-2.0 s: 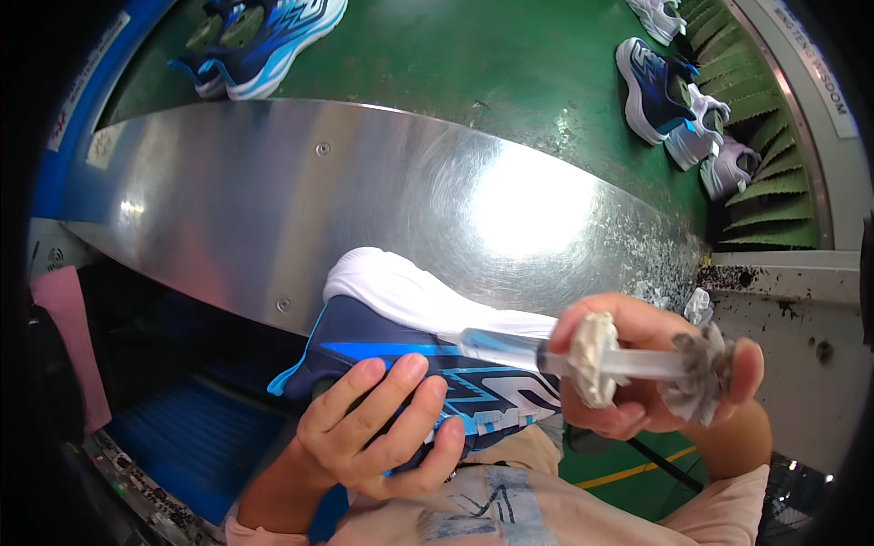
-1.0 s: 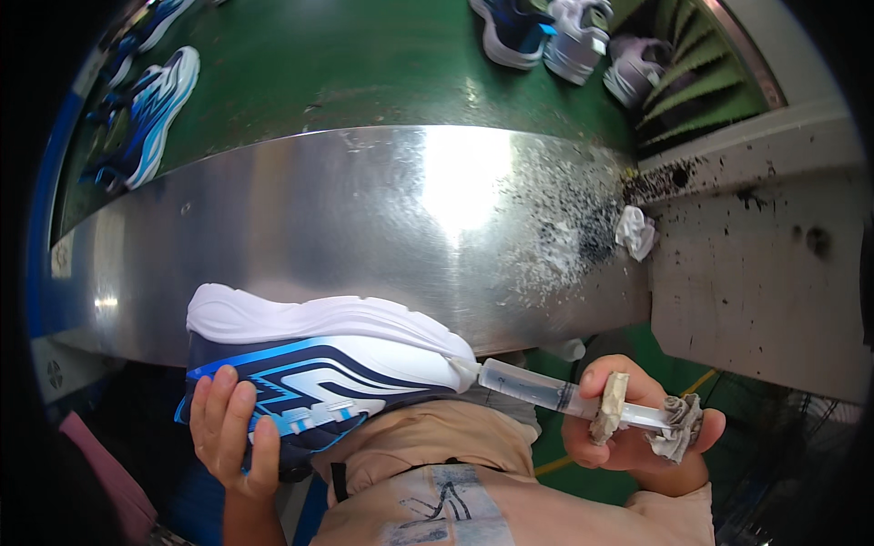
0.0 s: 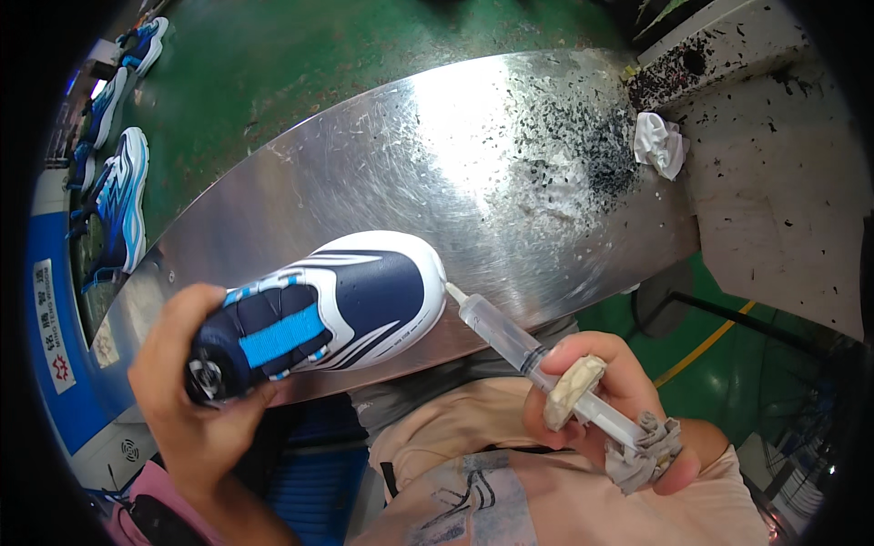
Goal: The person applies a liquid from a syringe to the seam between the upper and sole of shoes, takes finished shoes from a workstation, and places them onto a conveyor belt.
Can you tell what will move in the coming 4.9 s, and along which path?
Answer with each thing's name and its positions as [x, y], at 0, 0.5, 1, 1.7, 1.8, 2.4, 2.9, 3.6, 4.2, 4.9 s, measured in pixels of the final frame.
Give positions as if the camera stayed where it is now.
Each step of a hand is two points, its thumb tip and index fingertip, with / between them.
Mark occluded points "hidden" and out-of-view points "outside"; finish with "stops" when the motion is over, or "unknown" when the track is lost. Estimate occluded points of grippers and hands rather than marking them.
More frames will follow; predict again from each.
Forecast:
clear syringe with taped grips: [553, 375] [586, 359] [593, 225] [588, 229] [583, 218] [591, 226] [592, 216] [590, 217] [674, 226] [629, 253]
navy, blue and white sneaker: [321, 314] [291, 274] outside stops
navy, blue and white sneaker: [120, 207] [120, 207] [120, 207] [134, 192] [135, 188] [183, 267] [248, 260] [248, 264] [252, 269] [316, 348]
left hand: [271, 384]/[218, 296] [229, 308]/[211, 212] [279, 18]/outside [128, 225]/[116, 226] [130, 215]/[114, 219] [198, 324]/[172, 319] [247, 327]/[204, 222] [247, 309]/[201, 236] [233, 333]/[202, 242] [339, 428]/[338, 425]
right hand: [721, 502]/[542, 356] [707, 507]/[583, 329] [551, 332]/[585, 222] [551, 337]/[581, 220] [547, 331]/[576, 214] [549, 331]/[583, 212] [551, 328]/[586, 203] [550, 328]/[582, 203] [770, 275]/[656, 189] [659, 356]/[625, 212]

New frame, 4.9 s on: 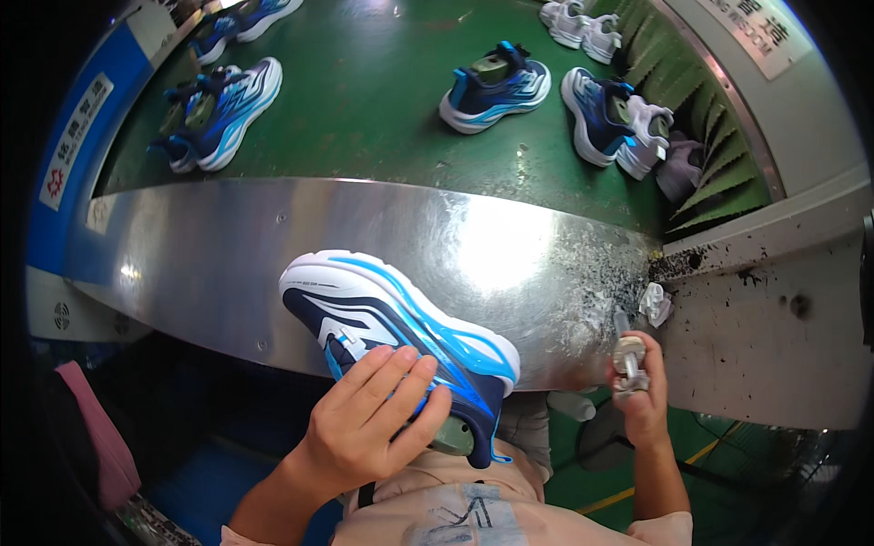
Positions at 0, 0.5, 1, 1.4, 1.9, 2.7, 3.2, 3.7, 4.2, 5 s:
clear syringe with taped grips: [627, 349] [457, 275] [323, 252] [315, 267] [485, 355] [580, 411] [585, 402] [586, 396] [612, 389] [599, 389]
navy, blue and white sneaker: [407, 344] [403, 346] [422, 341] [416, 346] [394, 347] [409, 342] [440, 339] [480, 323] [538, 338] [522, 346]
left hand: [422, 404]/[435, 397] [438, 430]/[444, 408] [448, 440]/[452, 416] [441, 433]/[446, 414] [427, 431]/[441, 420] [410, 399]/[426, 387] [417, 389]/[433, 356] [420, 352]/[478, 299] [503, 363]/[518, 266] [537, 358]/[556, 284]
right hand: [639, 395]/[626, 333] [746, 161]/[440, 221] [399, 68]/[317, 230] [272, 120]/[351, 255] [701, 375]/[482, 338] [704, 423]/[570, 400] [697, 412]/[569, 392] [675, 413]/[548, 388] [681, 425]/[574, 378] [674, 402]/[605, 376]

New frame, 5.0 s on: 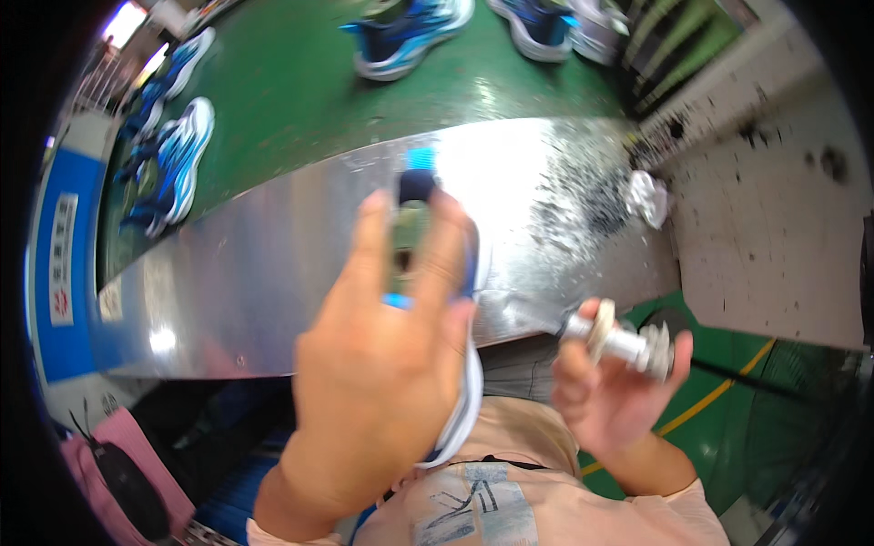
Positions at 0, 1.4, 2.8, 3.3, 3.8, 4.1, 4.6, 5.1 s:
clear syringe with taped grips: [584, 329] [573, 390] [545, 374] [499, 215] [460, 172] [451, 174] [445, 168] [576, 275]
navy, blue and white sneaker: [437, 300] [359, 356] [408, 243] [354, 202] [358, 192] [358, 198] [359, 196] [409, 184]
left hand: [454, 313]/[443, 213] [346, 406]/[324, 418] [335, 284]/[325, 187] [306, 203]/[281, 172] [338, 189]/[301, 151] [333, 195]/[302, 162] [320, 182]/[302, 162] [356, 194]/[336, 138]
right hand: [695, 330]/[586, 312] [793, 402]/[563, 370] [601, 509]/[551, 361] [446, 293]/[495, 183] [422, 233]/[455, 149] [421, 236]/[446, 149] [415, 232]/[440, 145] [544, 370]/[563, 259]

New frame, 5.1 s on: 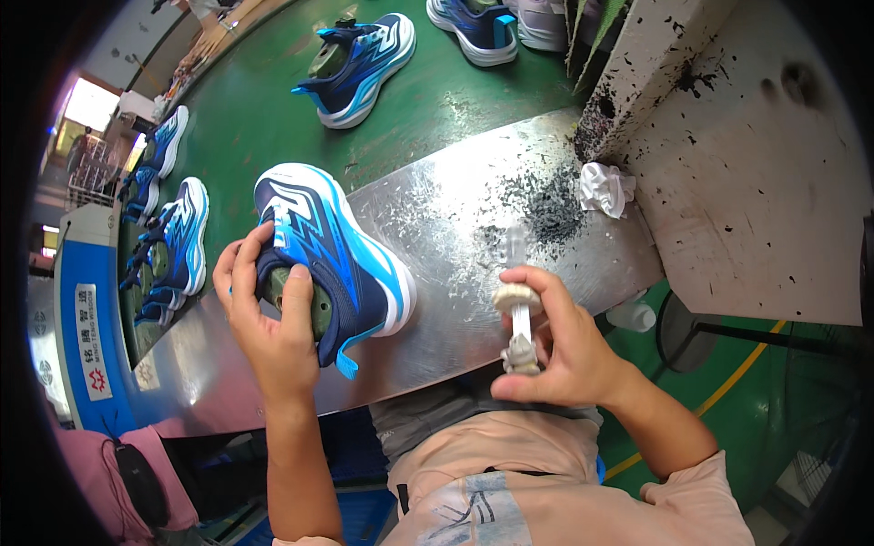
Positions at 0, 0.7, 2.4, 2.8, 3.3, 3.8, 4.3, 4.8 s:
clear syringe with taped grips: [518, 298] [474, 312] [443, 327] [451, 348] [555, 248] [542, 257] [533, 255] [537, 263]
navy, blue and white sneaker: [328, 259] [307, 282] [300, 281] [296, 284] [261, 219] [309, 82] stops
navy, blue and white sneaker: [180, 239] [180, 239] [180, 239] [180, 239] [180, 239] [180, 239] [188, 232] [262, 322]
left hand: [297, 273]/[270, 230] [282, 324]/[247, 287] [293, 314]/[253, 276] [291, 314]/[246, 279] [235, 249]/[200, 234] [268, 155]/[240, 120] [193, 247]/[177, 246] [349, 422]/[297, 377]
right hand: [495, 397]/[508, 282] [665, 288]/[458, 294] [620, 344]/[434, 308] [626, 388]/[445, 324] [524, 343]/[549, 238] [506, 345]/[531, 251] [499, 338]/[525, 245] [509, 345]/[531, 252]

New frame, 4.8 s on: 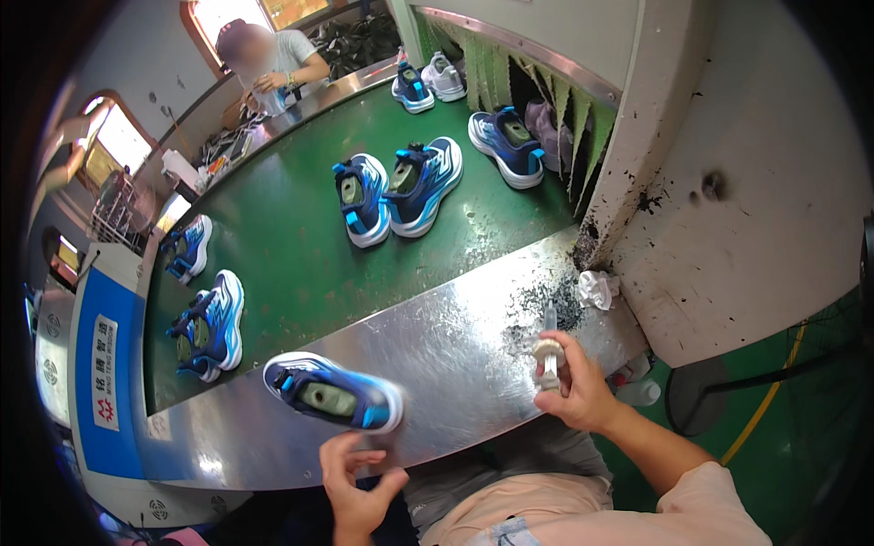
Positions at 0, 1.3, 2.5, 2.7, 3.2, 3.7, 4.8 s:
clear syringe with taped grips: [549, 347] [319, 400] [321, 416] [357, 421] [415, 452] [506, 443] [536, 408]
navy, blue and white sneaker: [332, 390] [392, 445] [395, 444] [386, 442] [378, 443] [381, 440] [426, 406]
left hand: [400, 475]/[356, 438] [421, 487]/[420, 479] [413, 493]/[416, 486] [412, 492]/[413, 484] [401, 485]/[403, 479] [392, 475]/[392, 462] [421, 453]/[405, 385]
right hand: [532, 405]/[544, 340] [306, 308]/[308, 382] [250, 376]/[324, 406] [317, 395]/[371, 413] [442, 453]/[427, 441] [606, 411]/[496, 434] [624, 397]/[514, 410]

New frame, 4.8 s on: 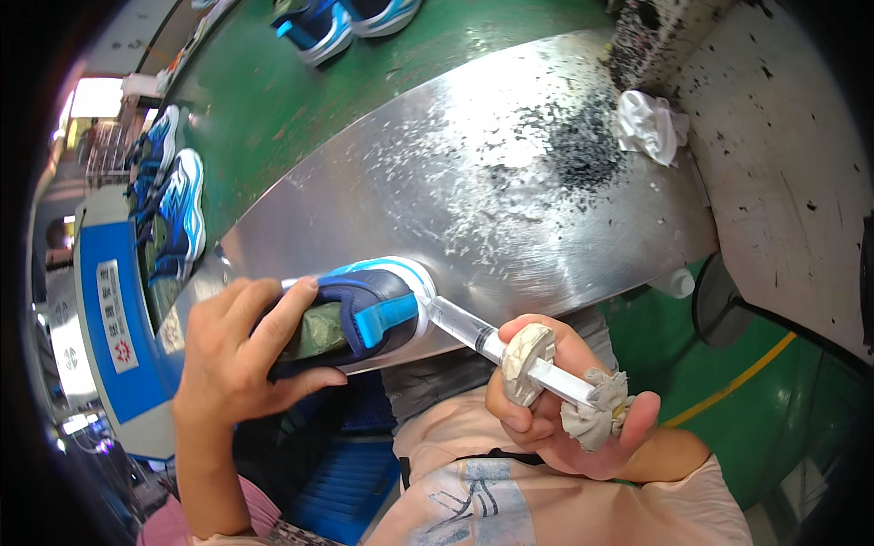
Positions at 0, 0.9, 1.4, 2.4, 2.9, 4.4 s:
clear syringe with taped grips: [508, 355] [486, 419] [513, 272] [334, 441] [500, 435] [543, 223]
navy, blue and white sneaker: [341, 314] [384, 357] [362, 326] [384, 374] [342, 383] [213, 59]
left hand: [339, 384]/[302, 284] [371, 283]/[320, 291] [387, 409]/[375, 340] [344, 433]/[323, 439] [330, 433]/[286, 423] [252, 81]/[220, 57]
right hand: [684, 399]/[482, 332] outside/[477, 377] [644, 223]/[505, 257] unknown

